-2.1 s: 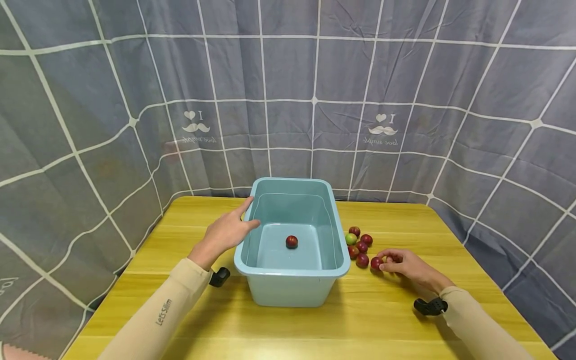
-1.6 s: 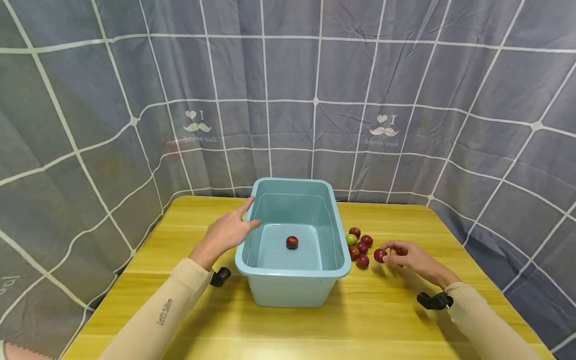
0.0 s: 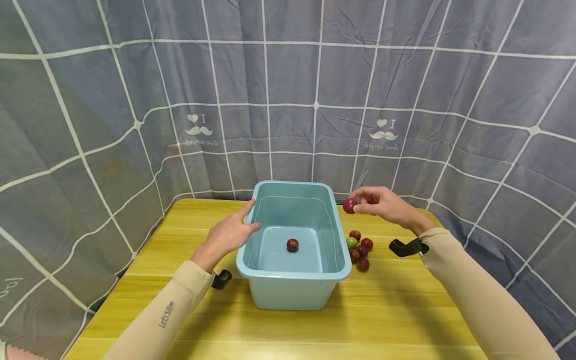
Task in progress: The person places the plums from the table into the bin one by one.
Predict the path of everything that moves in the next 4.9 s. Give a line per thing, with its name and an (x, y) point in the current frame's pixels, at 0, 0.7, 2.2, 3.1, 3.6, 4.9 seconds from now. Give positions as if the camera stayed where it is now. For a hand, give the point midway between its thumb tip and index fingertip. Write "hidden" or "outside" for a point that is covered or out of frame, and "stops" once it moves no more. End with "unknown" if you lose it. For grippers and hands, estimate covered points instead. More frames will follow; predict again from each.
dark red plum: (349, 206) (323, 192) (298, 221) (315, 235) stops
right hand: (350, 205) (325, 191) (292, 220) (297, 221) (320, 208) (367, 210)

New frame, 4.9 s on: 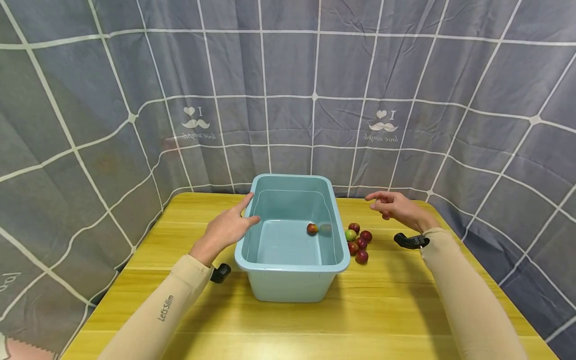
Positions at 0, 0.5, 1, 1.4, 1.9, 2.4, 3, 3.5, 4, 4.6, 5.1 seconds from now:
dark red plum: (365, 236) (365, 236) (365, 236) (365, 236) (365, 236) (365, 236) (366, 236) (367, 235) (368, 233) (368, 224) (366, 212)
right hand: (366, 203) (367, 218) (368, 226) (367, 231) (366, 233) (365, 234) (364, 235) (365, 235) (367, 233) (367, 224) (366, 212)

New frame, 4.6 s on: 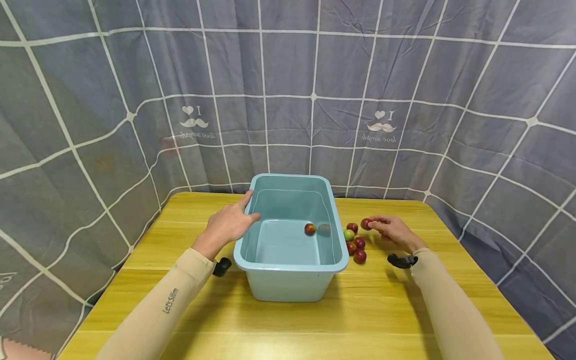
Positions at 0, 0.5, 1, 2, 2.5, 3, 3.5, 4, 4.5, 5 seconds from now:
dark red plum: (366, 224) (365, 212) (359, 202) (325, 184) (304, 190) (293, 198) (292, 208) (297, 245) stops
right hand: (366, 224) (364, 212) (359, 201) (324, 183) (303, 189) (291, 198) (289, 209) (291, 206) (304, 197) (325, 190)

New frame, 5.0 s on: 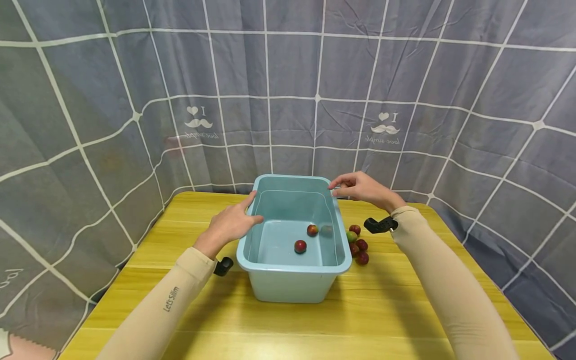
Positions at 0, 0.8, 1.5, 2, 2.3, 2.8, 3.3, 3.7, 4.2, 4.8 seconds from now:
right hand: (328, 191) (362, 207) (369, 230) (367, 238) (366, 240) (363, 241) (360, 242) (360, 243) (362, 241) (364, 237)

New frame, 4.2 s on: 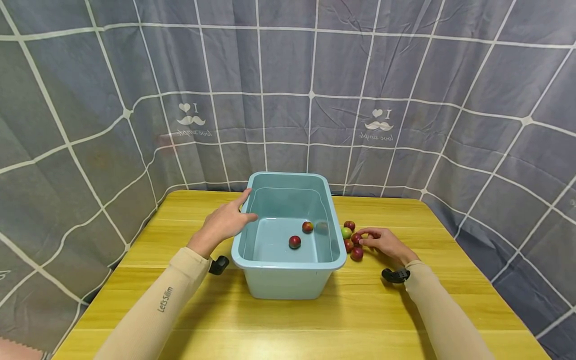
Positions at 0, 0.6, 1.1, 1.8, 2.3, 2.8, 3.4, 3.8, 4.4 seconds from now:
dark red plum: (357, 239) (359, 234) (363, 222) (357, 202) (344, 191) (324, 186) (305, 189) (297, 192) (291, 199)
right hand: (357, 238) (358, 234) (362, 222) (358, 202) (344, 190) (324, 185) (302, 188) (294, 192) (288, 199)

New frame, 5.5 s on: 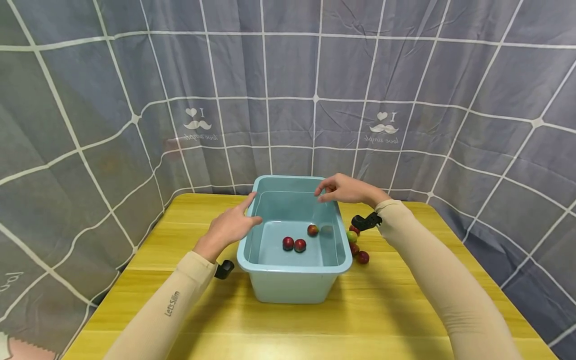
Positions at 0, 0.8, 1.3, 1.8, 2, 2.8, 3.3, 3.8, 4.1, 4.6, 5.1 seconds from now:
right hand: (314, 199) (352, 203) (367, 218) (372, 234) (371, 240) (364, 253) (362, 256) (361, 258) (362, 257) (364, 256) (367, 256)

